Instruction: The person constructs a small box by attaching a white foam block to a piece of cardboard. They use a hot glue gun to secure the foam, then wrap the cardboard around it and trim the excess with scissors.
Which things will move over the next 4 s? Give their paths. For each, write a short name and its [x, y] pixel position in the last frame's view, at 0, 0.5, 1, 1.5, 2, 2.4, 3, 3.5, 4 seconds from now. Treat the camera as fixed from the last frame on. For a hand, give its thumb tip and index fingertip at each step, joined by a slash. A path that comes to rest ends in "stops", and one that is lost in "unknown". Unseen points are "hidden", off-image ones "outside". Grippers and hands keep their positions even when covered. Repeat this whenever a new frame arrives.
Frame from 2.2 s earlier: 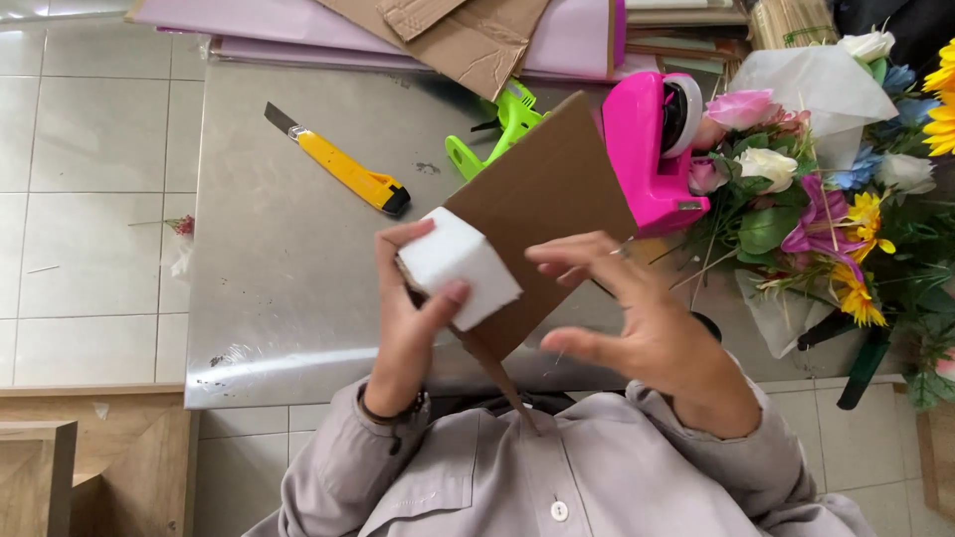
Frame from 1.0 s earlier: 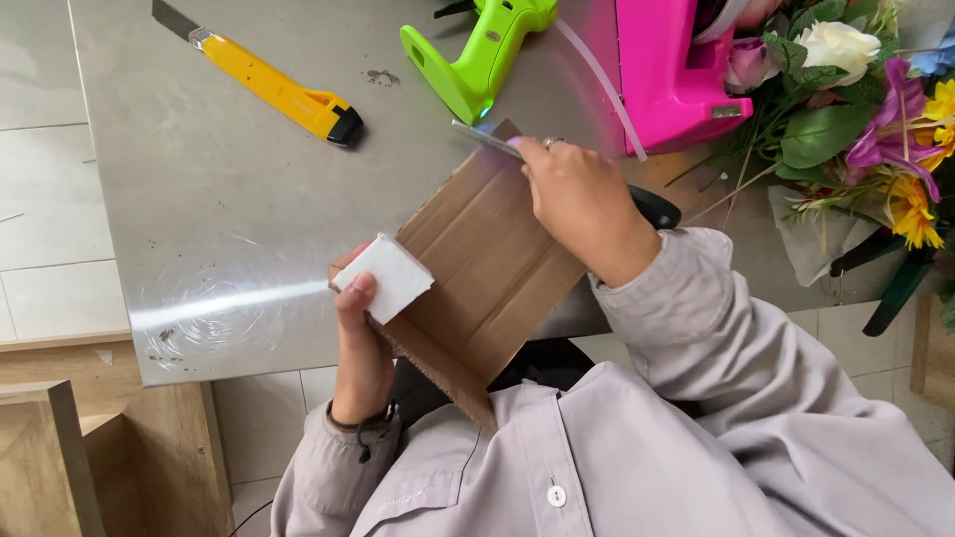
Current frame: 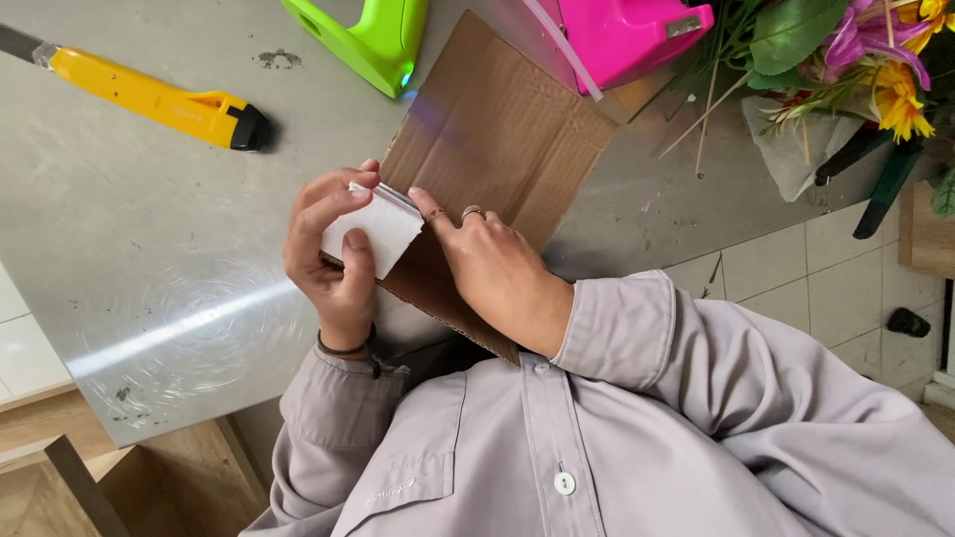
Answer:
brown cardboard sheet with blue and white printed back: [477, 179] [470, 175] [462, 195] [465, 194] [447, 220] [444, 224] [454, 218] [431, 270] [455, 226]
white foam block: [376, 230] [376, 229] [371, 231] [363, 233] [332, 265] [338, 268] [347, 261] [357, 247] hidden
black-handled scissors: [440, 224] [487, 246] [551, 284] [638, 238] [684, 168] [677, 191] stops
left hand: [362, 227]/[366, 193] [381, 236]/[391, 184] [372, 235]/[390, 186] [363, 244]/[381, 170] [273, 276]/[343, 209] [279, 277]/[344, 211] [290, 267]/[351, 203] [281, 227]/[345, 178] [341, 89]/[372, 176]
right hand: [468, 247]/[424, 196] [524, 283]/[481, 227] [585, 319]/[538, 260] [646, 250]/[628, 222] [596, 133]/[612, 92] [484, 121]/[528, 58] [488, 149]/[522, 116] [457, 229]/[459, 202] [414, 203]/[406, 151]

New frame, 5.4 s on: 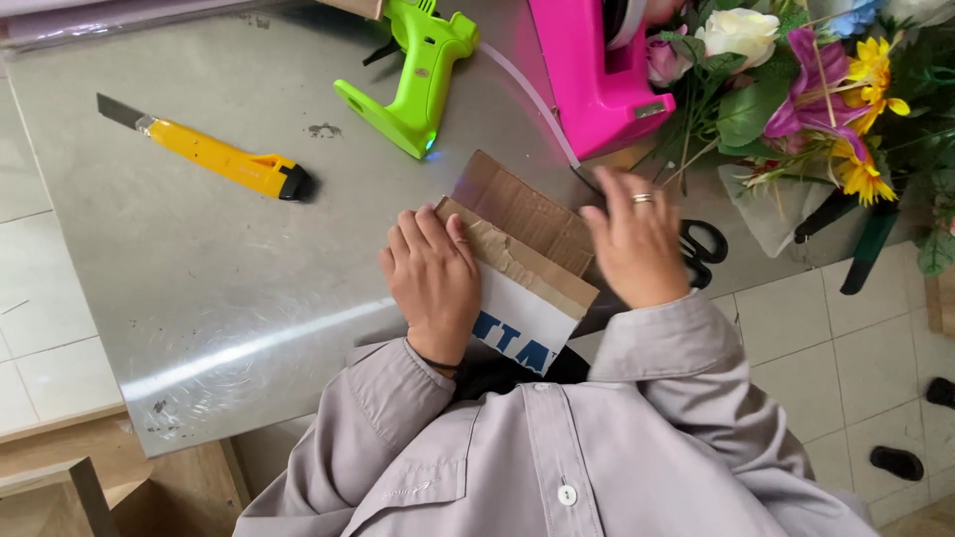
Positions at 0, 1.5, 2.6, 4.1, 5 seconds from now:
brown cardboard sheet with blue and white printed back: [515, 276] [500, 277] [514, 282] [487, 116] [397, 264]
white foam block: hidden [430, 232] [468, 229] [439, 242] [373, 201]
black-handled scissors: [680, 239] [556, 270] [677, 245] [677, 245] [644, 270]
left hand: [454, 215]/[431, 213] [470, 210]/[441, 214] [465, 236]/[445, 234] [463, 287]/[395, 215] [356, 214]/[374, 174]
right hand: [584, 214]/[597, 179] [590, 296]/[549, 256] [607, 221]/[606, 198] [528, 252]/[506, 198] [630, 262]/[647, 263]

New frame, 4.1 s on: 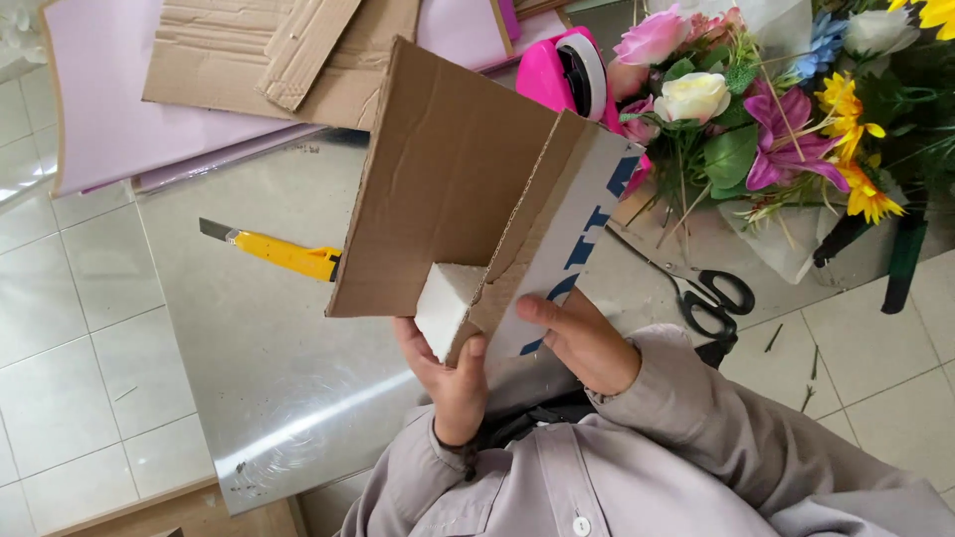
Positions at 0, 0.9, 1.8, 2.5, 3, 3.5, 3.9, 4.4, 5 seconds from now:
brown cardboard sheet with blue and white printed back: [477, 201] [422, 327] [499, 319] [526, 348] [502, 354] [506, 355] [434, 323] [464, 322] [459, 319]
white foam block: [449, 306] [399, 276] [452, 379] [472, 421] [449, 408] [452, 397] [377, 290] [421, 284] [418, 282]
black-handled scissors: [683, 286] [655, 313] [541, 349] [581, 369] [645, 311] [630, 284] [630, 277] [544, 309] [504, 335]
left hand: [468, 341]/[414, 287] [384, 289]/[400, 253] [475, 404]/[428, 346] [497, 446]/[448, 416] [470, 433]/[434, 390] [466, 426]/[432, 366] [380, 303]/[385, 291] [409, 300]/[387, 246] [406, 297]/[396, 272]
right hand: [523, 307]/[506, 262] [641, 306]/[660, 305] [503, 387]/[467, 360] [555, 391]/[518, 369] [624, 324]/[594, 292] [619, 275]/[604, 246] [629, 285]/[615, 254] [531, 298]/[505, 281] [515, 316]/[442, 298]

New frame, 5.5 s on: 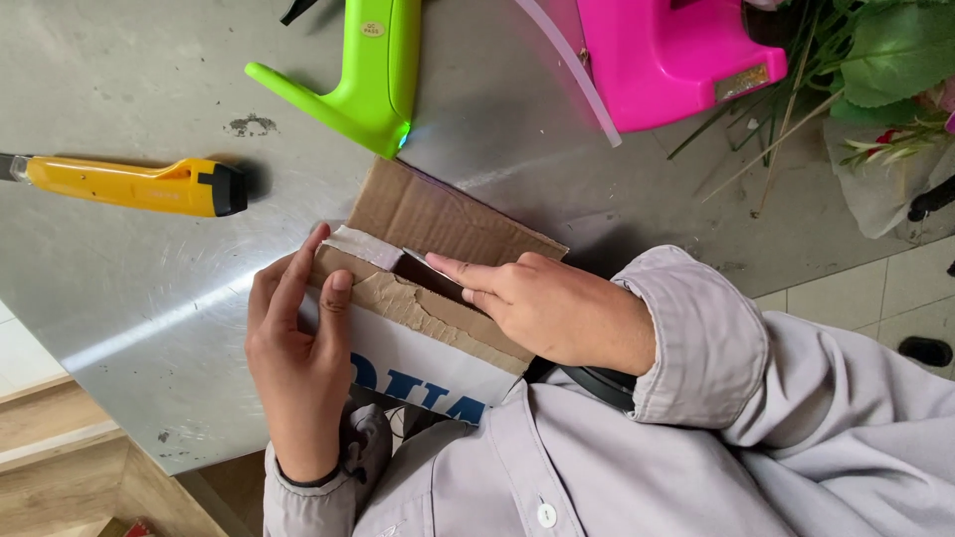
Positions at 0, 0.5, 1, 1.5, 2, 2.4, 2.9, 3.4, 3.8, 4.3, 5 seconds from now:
brown cardboard sheet with blue and white printed back: [433, 306] [437, 302] [439, 303] [436, 307] [447, 313] [449, 309] [435, 334] [403, 405] outside outside [261, 351]
white foam block: [363, 249] [367, 250] [369, 249] [367, 255] [373, 260] [364, 260] [337, 293] [304, 334] outside outside [32, 441]
black-handled scissors: [507, 321] [548, 337] [594, 360] [661, 405] [674, 210] [642, 245] stops
left hand: [339, 275]/[319, 231] [341, 273]/[323, 229] [341, 270]/[323, 228] [342, 272]/[324, 232] [353, 283]/[326, 247] [358, 273]/[333, 240] [353, 276]/[325, 225] [346, 355]/[316, 259] outside outside [139, 523]/outside
right hand: [476, 293]/[425, 258] [520, 315]/[470, 273] [554, 341]/[511, 289] [615, 360]/[572, 310] [630, 196]/[612, 157] [515, 262]/[503, 216] [472, 286]/[448, 265] [466, 356]/[435, 344] outside/[431, 509] outside/[453, 517] [428, 277]/[421, 226]

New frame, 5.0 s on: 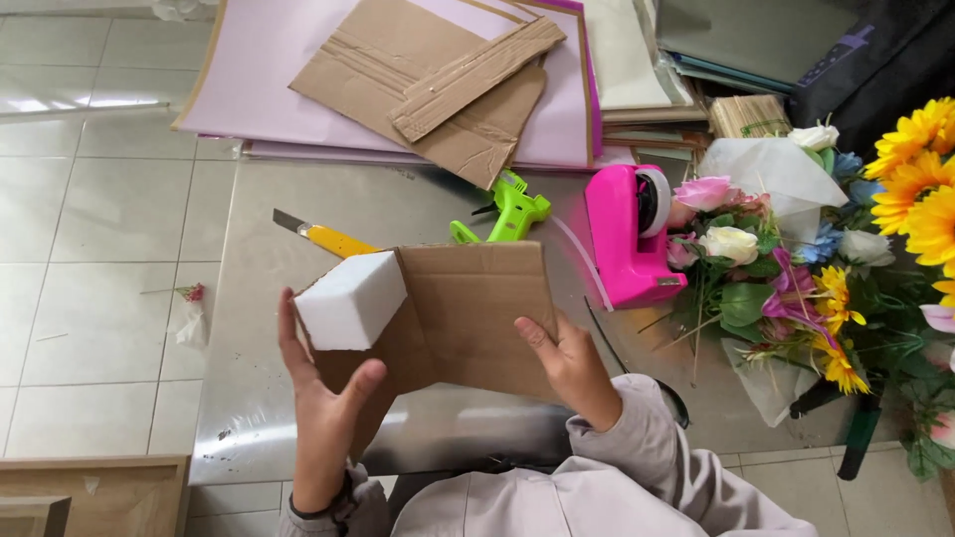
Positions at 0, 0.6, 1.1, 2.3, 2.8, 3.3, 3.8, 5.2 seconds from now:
brown cardboard sheet with blue and white printed back: [440, 321] [381, 336] [377, 309] [540, 329] [556, 330] [557, 321] [545, 317] [491, 239]
white foam block: [351, 301] [225, 358] [241, 350] [352, 355] [359, 360] [356, 353] [348, 352] [419, 300]
lime green hot glue gun: [512, 213] [522, 212] [553, 243] [529, 393] [525, 375] [524, 376] [519, 377] [514, 390]
left hand: [375, 359]/[280, 293] [188, 401]/[159, 364] [213, 390]/[183, 367] [303, 401]/[297, 379] [314, 404]/[303, 381] [315, 398]/[312, 399] [303, 396]/[291, 372] [419, 342]/[369, 321]
right hand: [525, 323]/[518, 309] [515, 228]/[534, 229] [541, 259]/[549, 237] [519, 419]/[495, 412] [512, 404]/[503, 393] [514, 406]/[502, 399] [513, 408]/[512, 417] [510, 408]/[512, 409]

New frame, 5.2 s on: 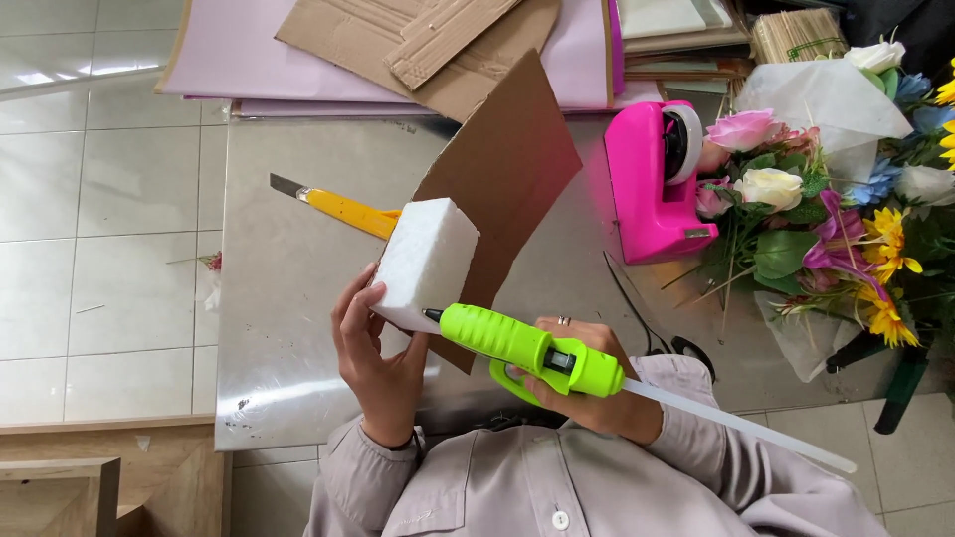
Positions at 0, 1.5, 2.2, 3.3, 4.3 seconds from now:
brown cardboard sheet with blue and white printed back: [500, 194] [493, 182] [505, 187] [515, 202] [579, 287]
white foam block: [425, 264] [413, 266] [406, 281] [334, 291] [438, 293]
lime green hot glue gun: [530, 355] [519, 349] [562, 315] [583, 330] hidden
left hand: [429, 308]/[372, 289] [406, 302]/[354, 295] [401, 315]/[343, 306] [356, 339]/[291, 323] [437, 339]/[391, 294]
right hand: [526, 374]/[528, 375] [525, 373]/[538, 374] [546, 338]/[552, 339] [606, 288]/[595, 252] [626, 391]/[587, 307]

